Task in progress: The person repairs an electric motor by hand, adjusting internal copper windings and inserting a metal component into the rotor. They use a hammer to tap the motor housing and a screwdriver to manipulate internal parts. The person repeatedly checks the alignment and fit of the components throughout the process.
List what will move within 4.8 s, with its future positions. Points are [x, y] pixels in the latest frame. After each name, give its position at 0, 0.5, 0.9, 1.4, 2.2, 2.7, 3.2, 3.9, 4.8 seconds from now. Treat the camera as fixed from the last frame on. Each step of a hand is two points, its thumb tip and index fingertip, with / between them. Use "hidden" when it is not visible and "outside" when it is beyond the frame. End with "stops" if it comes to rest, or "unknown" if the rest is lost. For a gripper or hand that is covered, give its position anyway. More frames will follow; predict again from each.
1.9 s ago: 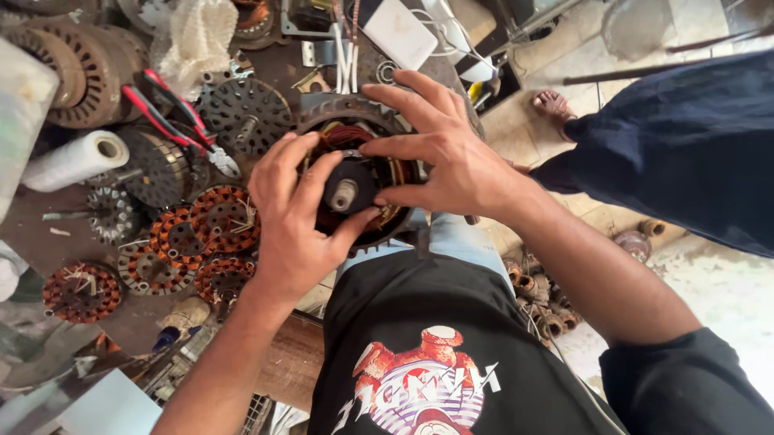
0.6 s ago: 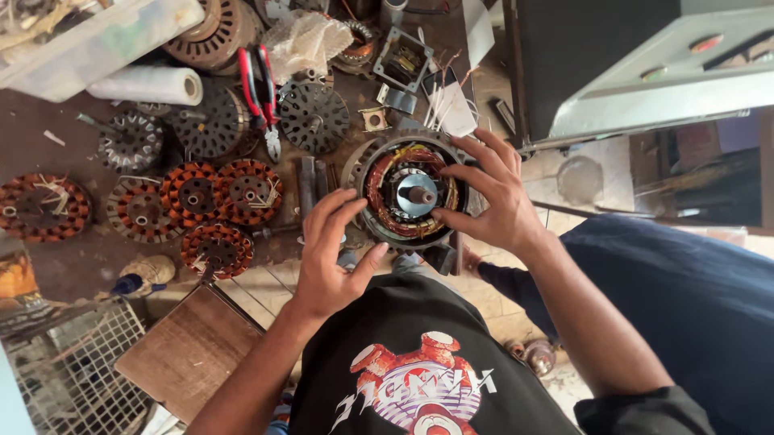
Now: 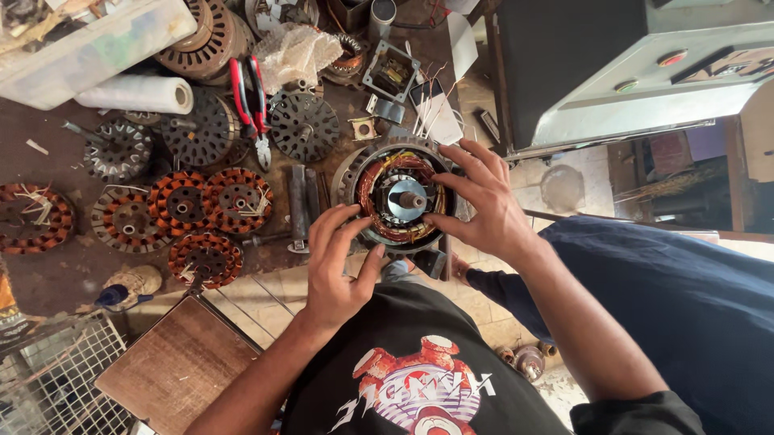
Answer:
open electric motor with copper windings: [403, 193] [403, 196] [401, 198] [400, 199] [395, 183] [400, 181] [416, 189] [417, 190] [423, 190]
left hand: [379, 248]/[366, 220] [383, 246]/[372, 222] [381, 244]/[371, 223] [380, 242]/[372, 221] [416, 232]/[396, 207] [425, 235]/[406, 211] [429, 237]/[406, 193] [423, 230]/[410, 213] [430, 257]/[435, 219]
right hand: [430, 223]/[435, 179] [423, 228]/[420, 184] [422, 227]/[420, 183] [419, 228]/[418, 182] [432, 223]/[423, 162] [458, 224]/[455, 171] [482, 236]/[488, 171] [481, 238]/[483, 170] [479, 239]/[478, 171]

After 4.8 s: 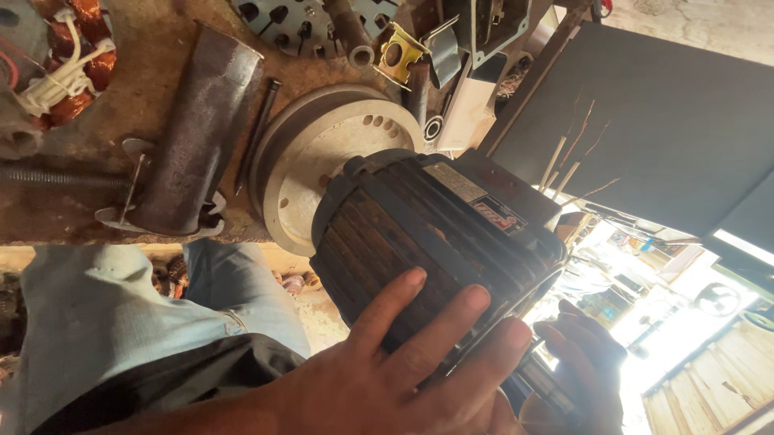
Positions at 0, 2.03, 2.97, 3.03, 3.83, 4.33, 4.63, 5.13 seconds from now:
open electric motor with copper windings: [438, 256] [453, 262] [457, 265] [464, 267] [456, 293] [444, 301] [458, 306] [454, 305]
right hand: [475, 367]/[540, 307] [488, 352]/[548, 297] [436, 316]/[519, 280] [436, 314]/[522, 280] [419, 305]/[528, 283] [395, 337]/[526, 289] [405, 336]/[533, 291] [413, 343]/[536, 292]

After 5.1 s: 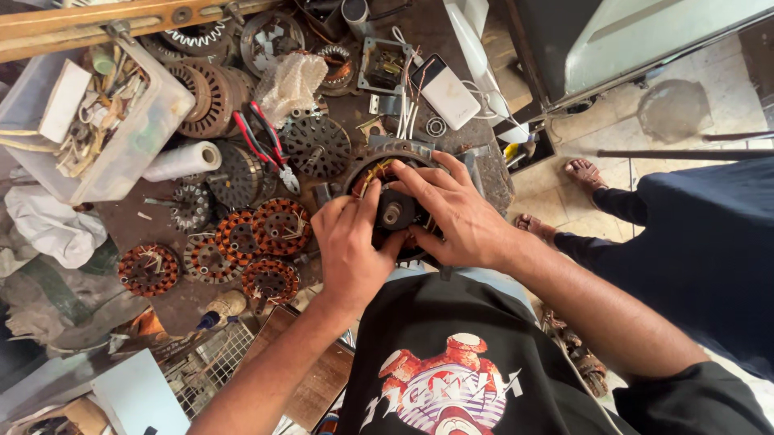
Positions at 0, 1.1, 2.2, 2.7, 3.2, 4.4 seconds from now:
left hand: [401, 235]/[378, 184] [371, 249]/[356, 206] [401, 236]/[382, 190] [407, 233]/[386, 191] [407, 233]/[385, 189] [397, 245]/[384, 202]
right hand: [420, 236]/[398, 160] [404, 246]/[397, 200] [420, 236]/[407, 183] [435, 231]/[431, 187] [432, 232]/[438, 211] [422, 237]/[430, 234]

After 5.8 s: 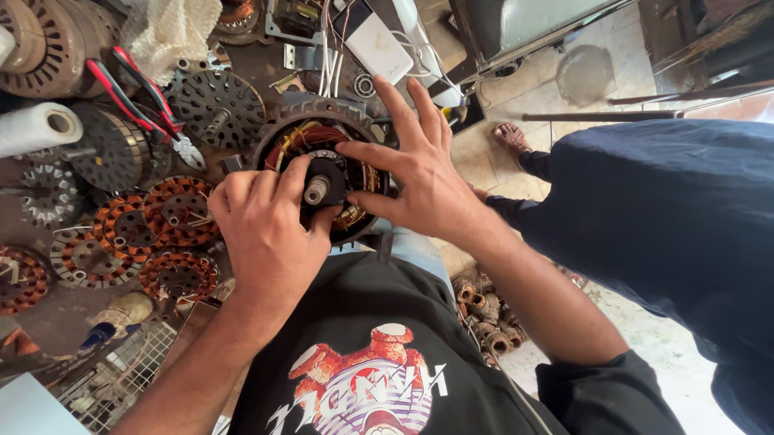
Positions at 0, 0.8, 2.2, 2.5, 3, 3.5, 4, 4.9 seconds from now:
left hand: [327, 209]/[305, 159] [321, 220]/[300, 166] [328, 217]/[300, 165] [328, 215]/[300, 165] [332, 214]/[295, 169] [338, 206]/[297, 163] [360, 197]/[301, 158] [354, 172]/[296, 151]
right hand: [357, 202]/[340, 152] [357, 211]/[334, 163] [367, 206]/[343, 163] [360, 212]/[336, 164] [367, 187]/[335, 166] [354, 174]/[338, 158] [358, 161]/[337, 148] [371, 155]/[353, 134]

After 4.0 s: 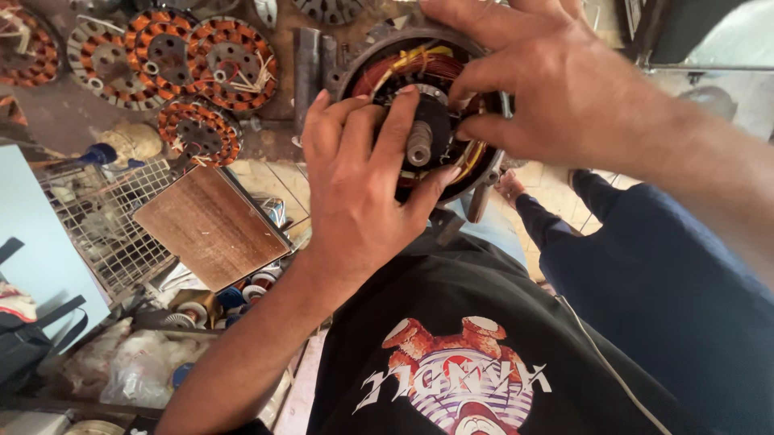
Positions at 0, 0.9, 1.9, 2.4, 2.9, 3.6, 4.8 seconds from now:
open electric motor with copper windings: [417, 115] [420, 107] [409, 104] [407, 92] [412, 99] [404, 100] [407, 89]
left hand: [450, 170]/[412, 94] [459, 138]/[413, 83] [392, 169]/[400, 107] [386, 164]/[391, 105] [388, 173]/[393, 106] [388, 169]/[395, 104] [375, 157]/[398, 105]
right hand: [472, 128]/[457, 100] [491, 129]/[489, 94] [445, 167]/[463, 152] [443, 164]/[458, 148] [449, 161]/[441, 120] [446, 156]/[444, 121] [470, 171]/[466, 129]

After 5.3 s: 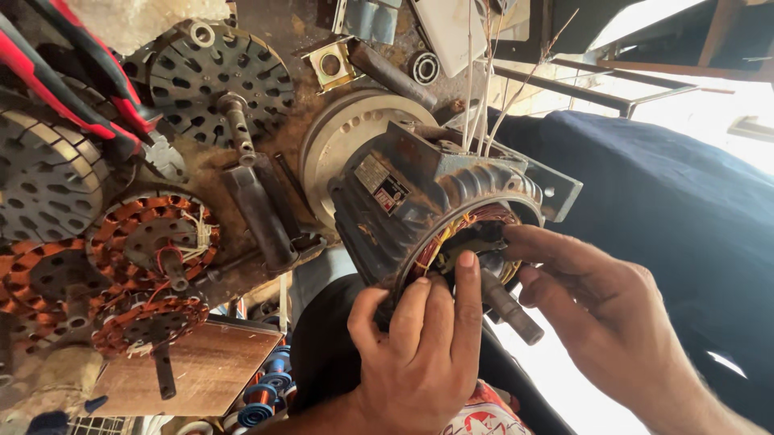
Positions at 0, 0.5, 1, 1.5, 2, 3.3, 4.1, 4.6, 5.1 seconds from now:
open electric motor with copper windings: [435, 215] [439, 216] [437, 216] [434, 219] [441, 223] [448, 234] [439, 232] [437, 228] [439, 236]
left hand: [459, 303]/[464, 256] [464, 297]/[464, 257] [458, 288]/[465, 255] [449, 293]/[457, 254] [448, 300]/[456, 255] [460, 293]/[454, 252] [450, 293]/[450, 255] [457, 300]/[449, 253] [447, 300]/[441, 245]
right hand: [532, 282]/[518, 237] [525, 283]/[514, 237] [515, 270]/[521, 246] [501, 267]/[504, 246] [507, 270]/[498, 232] [504, 257]/[501, 224] [478, 235]/[478, 239] [481, 268]/[471, 235] [466, 273]/[469, 248]

